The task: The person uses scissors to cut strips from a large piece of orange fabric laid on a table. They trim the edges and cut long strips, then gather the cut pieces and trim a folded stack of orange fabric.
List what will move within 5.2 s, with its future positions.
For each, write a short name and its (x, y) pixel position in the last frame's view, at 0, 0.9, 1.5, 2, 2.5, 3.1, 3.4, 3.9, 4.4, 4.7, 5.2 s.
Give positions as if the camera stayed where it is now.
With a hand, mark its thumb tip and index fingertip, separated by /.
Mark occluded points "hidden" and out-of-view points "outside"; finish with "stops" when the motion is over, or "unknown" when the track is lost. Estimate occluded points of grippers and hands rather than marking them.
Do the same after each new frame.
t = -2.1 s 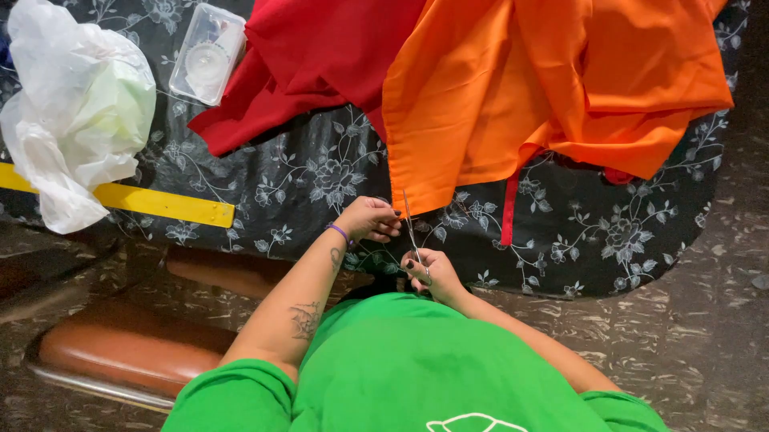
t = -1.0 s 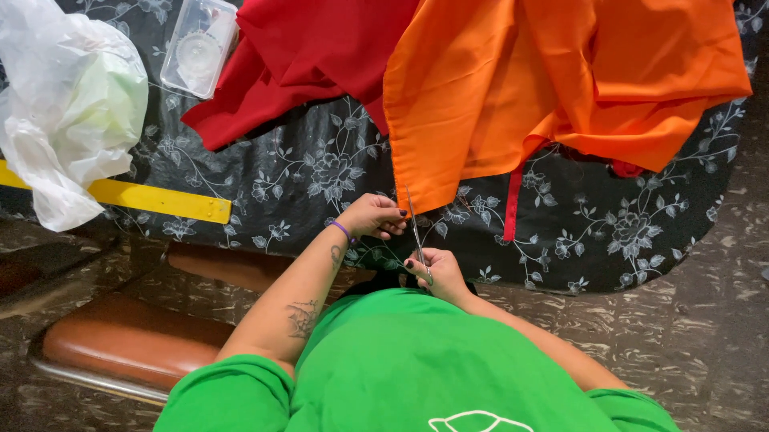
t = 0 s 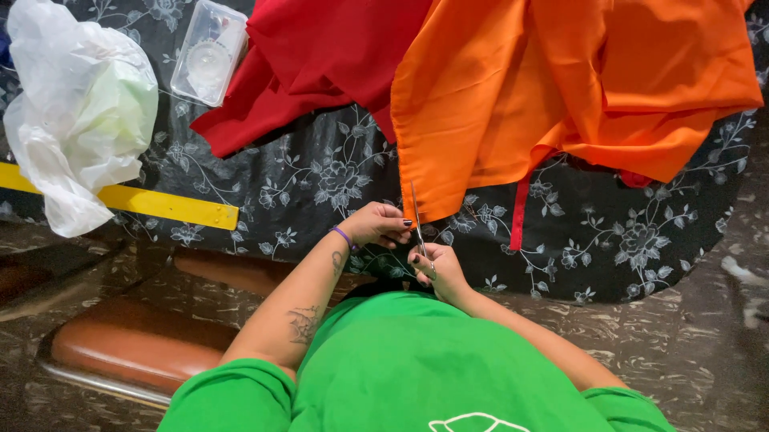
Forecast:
metal scissors: (419, 233) (420, 228) (425, 220) (429, 212) (429, 213) (433, 217) (445, 233) (623, 128) (612, 76) (657, 98) (544, 155)
large piece of orange fabric: (559, 82) (560, 81) (565, 80) (563, 80) (563, 81) (564, 83) (571, 77) (562, 79) (571, 65) (581, 88) (584, 94)
long orange fabric strip: hidden hidden (414, 202) (417, 200) (420, 200) (420, 205) (421, 215) (440, 170) stops
large piece of red fabric: (318, 50) (318, 50) (318, 50) (318, 50) (318, 50) (318, 50) (318, 50) (318, 50) (318, 50) (318, 50) outside
left hand: (410, 226)/(409, 224) (411, 230)/(409, 228) (416, 241)/(415, 240) (419, 243)/(419, 242) (420, 244)/(421, 243) (420, 247)/(419, 246) (417, 251)/(414, 249) (391, 117)/(381, 113) (459, 47)/(452, 67) (400, 37)/outside (397, 92)/(395, 73)
right hand: (408, 252)/(410, 258) (404, 246)/(409, 252) (411, 241)/(416, 246) (416, 232)/(422, 239) (416, 233)/(423, 241) (420, 239)/(427, 245) (438, 273)/(449, 273) (571, 162)/(605, 161) (592, 112)/(612, 105) (642, 134)/(655, 128) (529, 180)/(553, 164)

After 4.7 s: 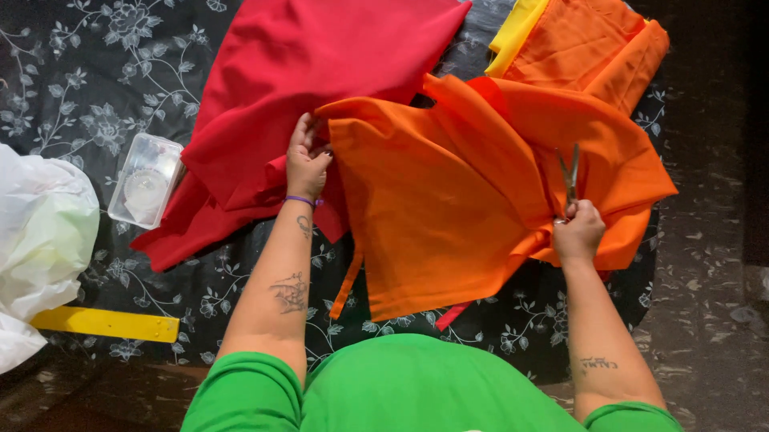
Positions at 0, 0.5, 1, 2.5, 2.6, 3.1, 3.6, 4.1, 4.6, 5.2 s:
metal scissors: (571, 188) (470, 253) (455, 272) (477, 169) (478, 170) (494, 198) (467, 308) (416, 356) (413, 355) (398, 334)
large piece of orange fabric: (495, 192) (498, 196) (498, 196) (501, 198) (502, 198) (505, 216) (503, 223) (503, 223) (497, 226) (495, 230)
long orange fabric strip: (350, 276) (350, 276) (350, 276) (350, 276) (350, 276) (350, 276) (350, 276) (362, 369) (367, 364) (378, 354)
large piece of red fabric: (294, 96) (291, 109) (279, 92) (274, 75) (239, 146) stops
left hand: (330, 150)/(307, 111) (331, 199)/(330, 180) (329, 210)/(319, 186) (300, 172)/(292, 171) (332, 195)/(320, 164) (379, 294)/(371, 244) (364, 232)/(349, 198) (382, 330)/(376, 329) (378, 330)/(376, 329) (386, 330)/(386, 326)
right hand: (563, 219)/(573, 216) (459, 276)/(478, 261) (448, 297)/(460, 278) (459, 200)/(495, 162) (458, 200)/(500, 164) (469, 227)/(511, 195) (453, 339)/(457, 307) (424, 386)/(419, 378) (414, 379)/(409, 372) (390, 355)/(390, 352)

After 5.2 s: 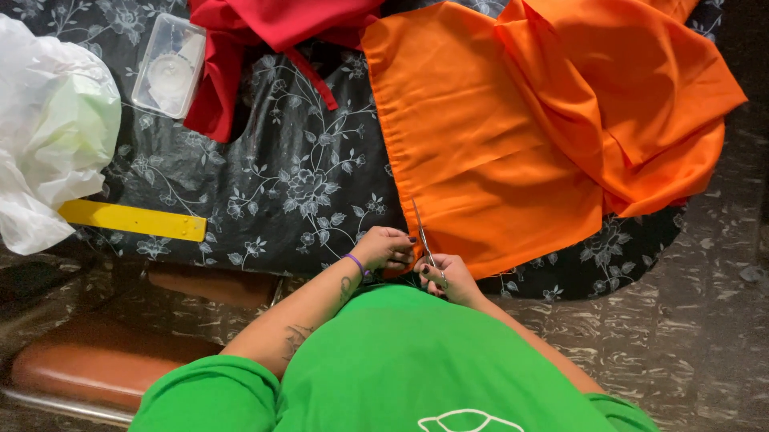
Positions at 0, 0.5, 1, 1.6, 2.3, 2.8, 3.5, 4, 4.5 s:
metal scissors: (427, 246) (425, 246) (425, 246) (422, 229) (419, 231) (420, 218) (415, 211) (415, 200) (411, 194)
long orange fabric strip: (416, 246) (415, 247) (416, 249) (413, 237) (411, 237) (410, 232) (410, 229) (413, 237) (413, 236)
right hand: (419, 263)/(417, 265) (415, 266)/(417, 269) (414, 271)/(419, 271) (411, 247)/(418, 256) (407, 250)/(418, 260) (410, 234)/(418, 242) (401, 230)/(412, 239) (404, 214)/(415, 225) (401, 208)/(411, 220)

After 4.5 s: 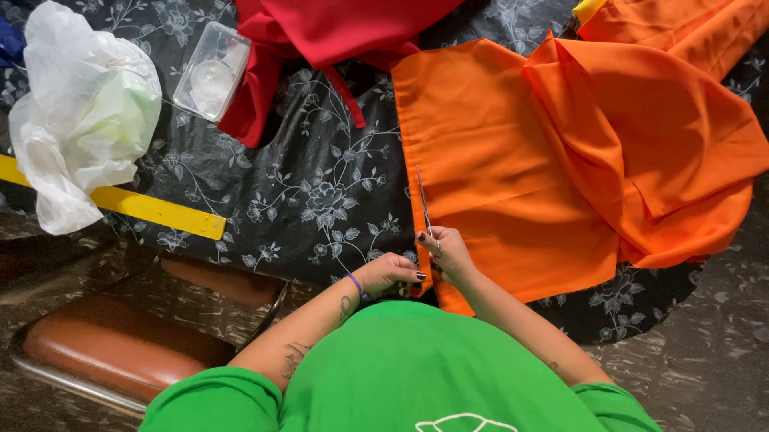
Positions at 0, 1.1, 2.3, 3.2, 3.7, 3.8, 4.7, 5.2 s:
metal scissors: (428, 218) (424, 196) (420, 185) (419, 184) (419, 166) (418, 166) (420, 170) (415, 163)
long orange fabric strip: (423, 257) (423, 258) (425, 258) (424, 256) (428, 257) (428, 257) (419, 225) (416, 219)
left hand: (420, 278)/(420, 275) (424, 286)/(421, 284) (426, 291)/(423, 290) (428, 299)/(426, 296) (427, 299)/(428, 299) (427, 299)/(428, 299) (410, 200)/(400, 184) (410, 195)/(411, 194)
right hand: (416, 231)/(424, 244) (409, 205)/(423, 225) (410, 193)/(421, 212) (404, 195)/(417, 210) (410, 174)/(421, 194) (410, 175)/(422, 194) (409, 185)/(417, 197) (404, 176)/(414, 191)

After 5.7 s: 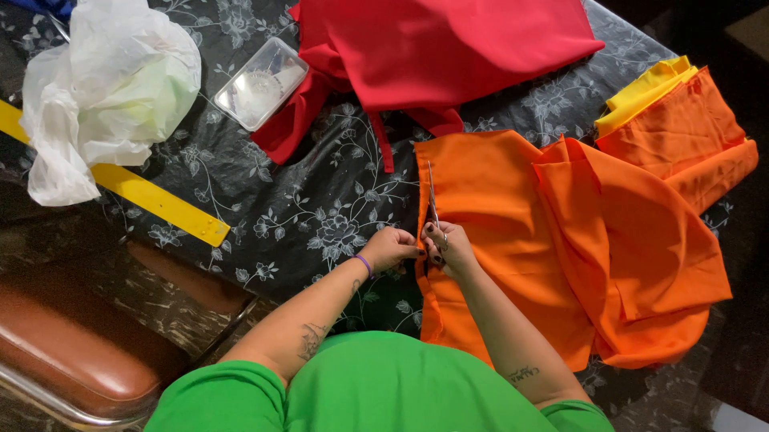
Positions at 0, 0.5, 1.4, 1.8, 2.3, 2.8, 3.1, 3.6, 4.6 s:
metal scissors: (434, 210) (433, 212) (433, 202) (433, 199) (433, 191) (432, 195) (435, 246) (641, 361) (585, 304)
large piece of orange fabric: (562, 250) (562, 250) (562, 250) (562, 250) (562, 250) (562, 250) (562, 250) (562, 250) (445, 215)
long orange fabric strip: (421, 270) (419, 269) (418, 270) (417, 270) (416, 270) (417, 272) (419, 271) (544, 347) (646, 380)
left hand: (418, 252)/(416, 251) (419, 254)/(415, 253) (419, 257)/(414, 256) (418, 260)/(415, 259) (416, 262)/(412, 260) (414, 262)/(412, 259) (413, 265)/(406, 264) (421, 308)/(440, 280) (410, 248)/(413, 219)
right hand: (424, 220)/(425, 234) (420, 223)/(426, 236) (422, 214)/(427, 228) (422, 209)/(428, 224) (424, 201)/(428, 216) (418, 209)/(426, 222) (415, 279)/(419, 261) (575, 362)/(596, 357) (554, 329)/(575, 320)

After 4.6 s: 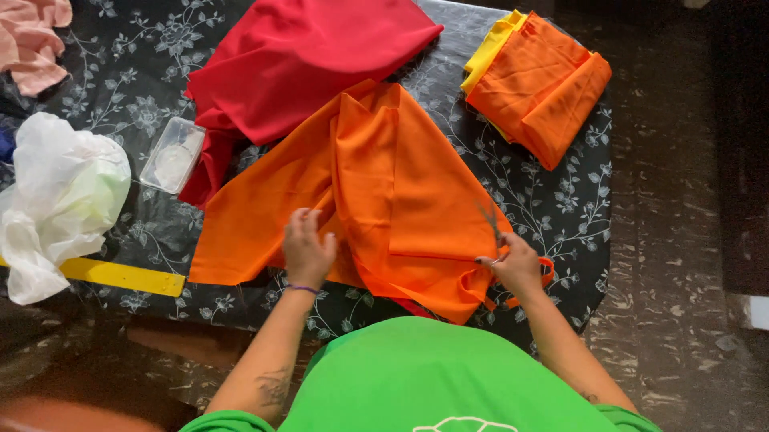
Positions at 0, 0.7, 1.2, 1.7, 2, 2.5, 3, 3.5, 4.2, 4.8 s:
metal scissors: (496, 232) (504, 226) (553, 200) (523, 193) (514, 230) (471, 230) (575, 218) outside (535, 266) (532, 261)
large piece of orange fabric: (367, 204) (373, 204) (363, 209) (353, 197) (352, 198) (360, 197) (383, 208) (413, 129) (373, 190) (378, 194)
long orange fabric strip: (547, 271) (552, 280) (537, 247) (564, 232) stops
left hand: (327, 236)/(320, 212) (382, 220)/(372, 209) (320, 144)/(310, 118) (418, 270)/(430, 252) (389, 262)/(387, 230) (395, 253)/(403, 247) (384, 258)/(392, 249) (287, 45)/(307, 25) (324, 237)/(339, 227) (406, 271)/(411, 266)
right hand: (479, 262)/(495, 249) (499, 267)/(510, 255) (547, 239)/(552, 235) (495, 227)/(510, 217) (486, 242)/(501, 246) (455, 240)/(459, 245) (525, 270)/(540, 247) (691, 150)/(747, 152) (515, 266)/(519, 276) (503, 279)/(514, 278)

